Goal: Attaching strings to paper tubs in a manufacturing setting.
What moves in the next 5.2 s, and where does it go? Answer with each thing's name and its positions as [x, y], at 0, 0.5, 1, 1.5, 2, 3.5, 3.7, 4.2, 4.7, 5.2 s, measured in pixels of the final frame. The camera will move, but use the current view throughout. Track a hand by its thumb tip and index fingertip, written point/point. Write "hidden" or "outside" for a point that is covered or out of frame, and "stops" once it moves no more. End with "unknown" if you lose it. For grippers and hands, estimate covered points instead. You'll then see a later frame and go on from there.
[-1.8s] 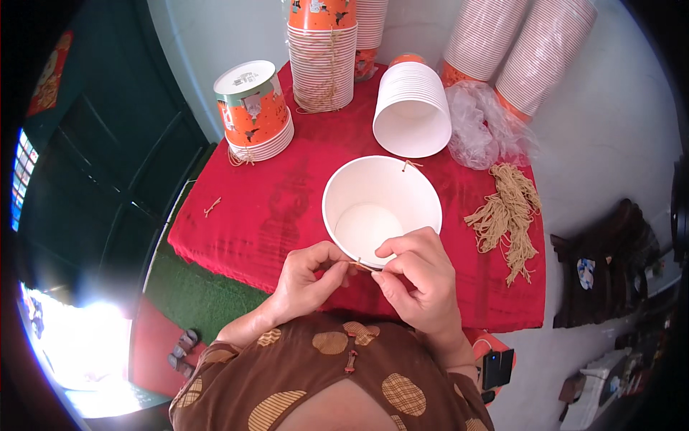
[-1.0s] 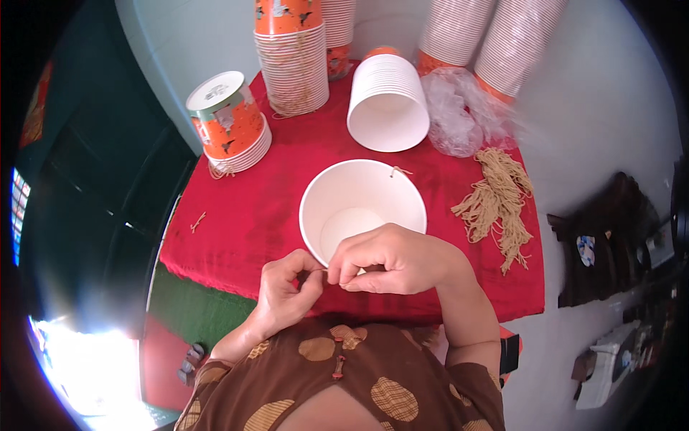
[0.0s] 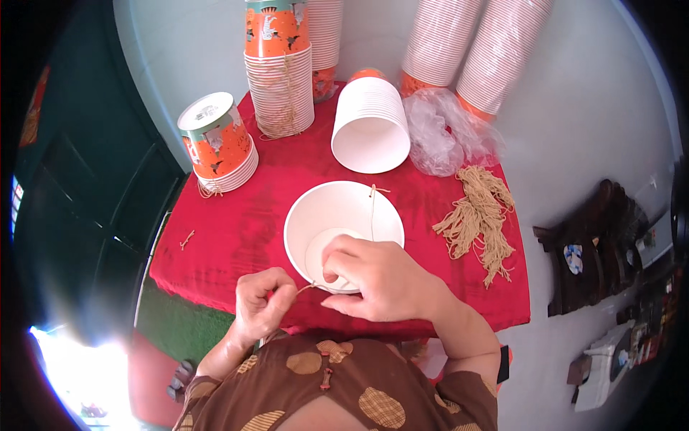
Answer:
orange printed paper tub: [343, 234] [334, 240] [347, 241] [347, 237] [349, 231] [362, 178] [375, 158] [331, 204] [166, 181] [160, 120]
single tan string handle: [310, 287] [365, 212] [347, 218] [319, 263] [304, 253] hidden hidden hidden hidden hidden
left hand: [289, 284]/[290, 295] [244, 235]/[253, 237] [301, 275]/[310, 259] [351, 310]/[357, 293] [285, 245]/[285, 247] [271, 234]/[279, 233] [283, 235]/[297, 237] [284, 248]/[313, 210] [168, 217]/[138, 202] [141, 135]/[139, 128]
right hand: [332, 298]/[340, 286] [388, 281]/[378, 275] [409, 249]/[398, 240] [411, 252]/[384, 245] [319, 254]/[306, 232] [408, 195]/[406, 206] [404, 212]/[408, 216] [333, 280]/[338, 274] [349, 286]/[343, 274] [357, 273]/[354, 268]

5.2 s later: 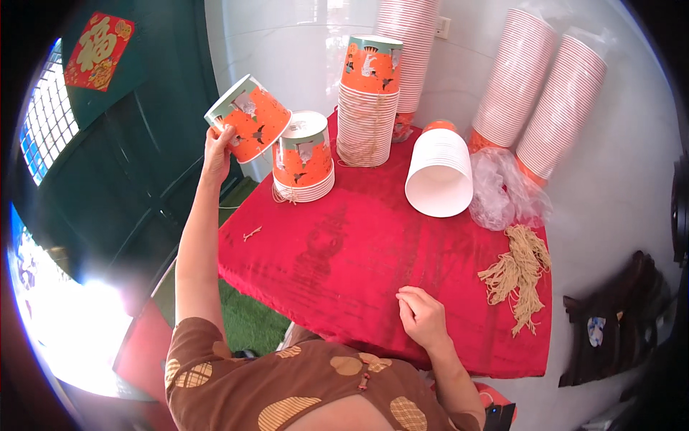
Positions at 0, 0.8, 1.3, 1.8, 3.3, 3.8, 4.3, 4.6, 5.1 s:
orange printed paper tub: [250, 119] [299, 131] [299, 136] [301, 144] stops
left hand: [230, 126]/[227, 120] [282, 129]/[277, 112] [282, 140]/[278, 120] [287, 148]/[280, 123] [295, 150]/[282, 127] [294, 152]/[279, 127] [293, 155]/[276, 129] [294, 153]/[281, 131] [366, 187]/[363, 177]

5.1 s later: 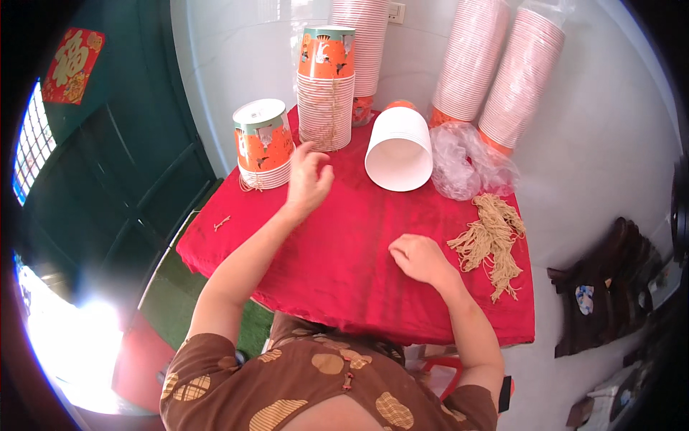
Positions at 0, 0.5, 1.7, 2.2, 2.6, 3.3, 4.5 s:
left hand: [326, 168]/[323, 158] [357, 201]/[357, 199] [349, 198]/[348, 198] [342, 198]/[342, 199] [341, 196]/[340, 198] [351, 207]/[349, 208] [368, 211]/[361, 214]
right hand: [394, 251]/[395, 252] [402, 238]/[400, 237] [401, 242]/[398, 241] [394, 245]/[395, 247] [394, 244]/[394, 244] [397, 245]/[397, 245] [491, 208]/[501, 211]

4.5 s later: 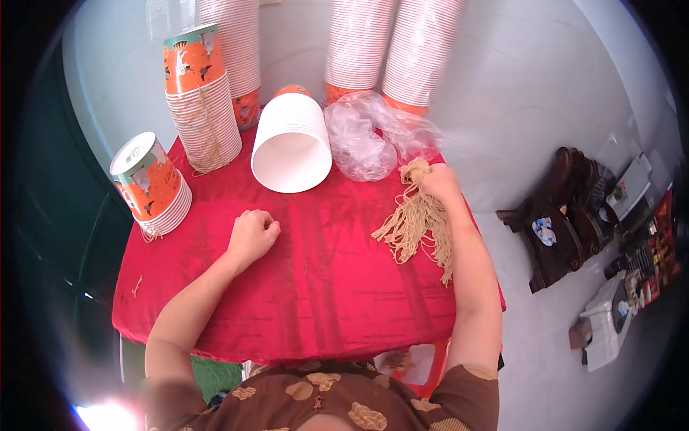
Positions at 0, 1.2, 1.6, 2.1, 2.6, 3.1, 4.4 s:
bundle of tan strings: [420, 215] [405, 190] [362, 237] [356, 252] [344, 259] [345, 254] [393, 253]
left hand: [274, 224]/[269, 227] [397, 194]/[378, 133] [351, 231]/[392, 215] [360, 210]/[377, 214] [337, 202]/[367, 204] [339, 240]/[361, 228] [362, 319]/[363, 297]
right hand: [416, 177]/[429, 177] [418, 189]/[427, 134] [427, 160]/[405, 171] [390, 189]/[395, 212] [393, 207]/[388, 218] [413, 195]/[406, 206] [433, 211]/[420, 174]

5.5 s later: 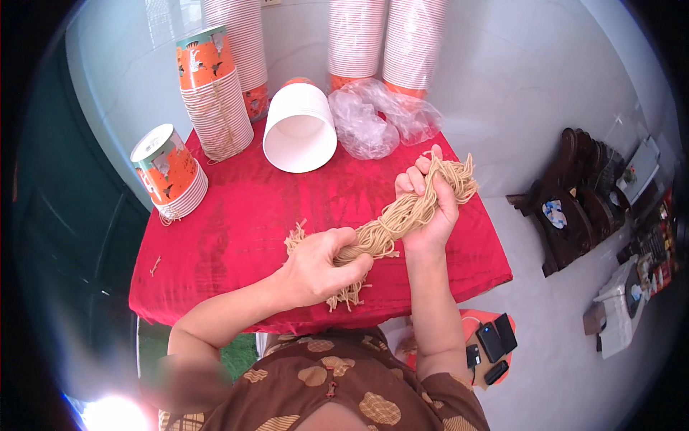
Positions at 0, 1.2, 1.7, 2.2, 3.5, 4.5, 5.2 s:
bundle of tan strings: [390, 224] [391, 222] [379, 232] [394, 227] [316, 244] [314, 252] [312, 256]
left hand: [360, 270]/[351, 254] [380, 241]/[373, 230] [366, 166]/[369, 148] [378, 263]/[389, 248] [299, 208]/[324, 214] [296, 230]/[327, 219] [304, 246]/[324, 248]
right hand: [441, 174]/[441, 146] [420, 176]/[414, 136] [407, 179]/[386, 154] [453, 184]/[428, 148] [338, 251]/[335, 245] [352, 227]/[345, 214] [358, 216]/[354, 203]

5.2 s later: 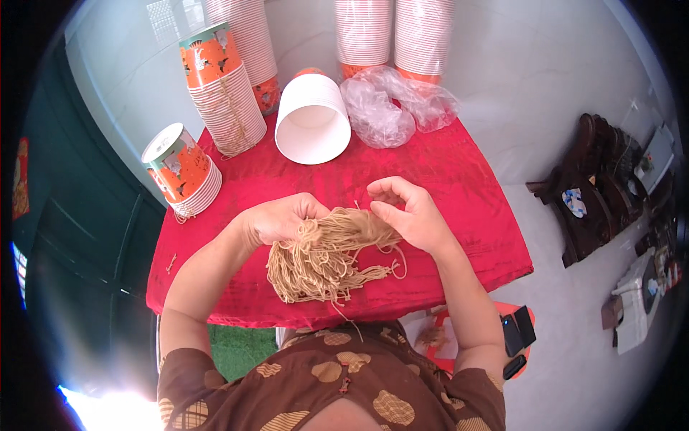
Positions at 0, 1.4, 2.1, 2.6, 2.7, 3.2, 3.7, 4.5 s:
bundle of tan strings: [326, 250] [334, 248] [333, 247] [331, 246] [333, 247] [331, 243] [327, 242] [329, 232]
left hand: [317, 241]/[339, 241] [329, 224]/[363, 217] [344, 194]/[359, 213] [336, 197]/[356, 218] [340, 220]/[357, 221] [318, 217]/[343, 211] [329, 193]/[347, 200] [324, 181]/[340, 187]
right hand: [373, 207]/[369, 194] [375, 194]/[365, 196] [383, 183]/[364, 196] [376, 190]/[378, 183] [381, 188]/[380, 189] [451, 166]/[427, 169] [361, 212]/[366, 205] [380, 198]/[374, 212]

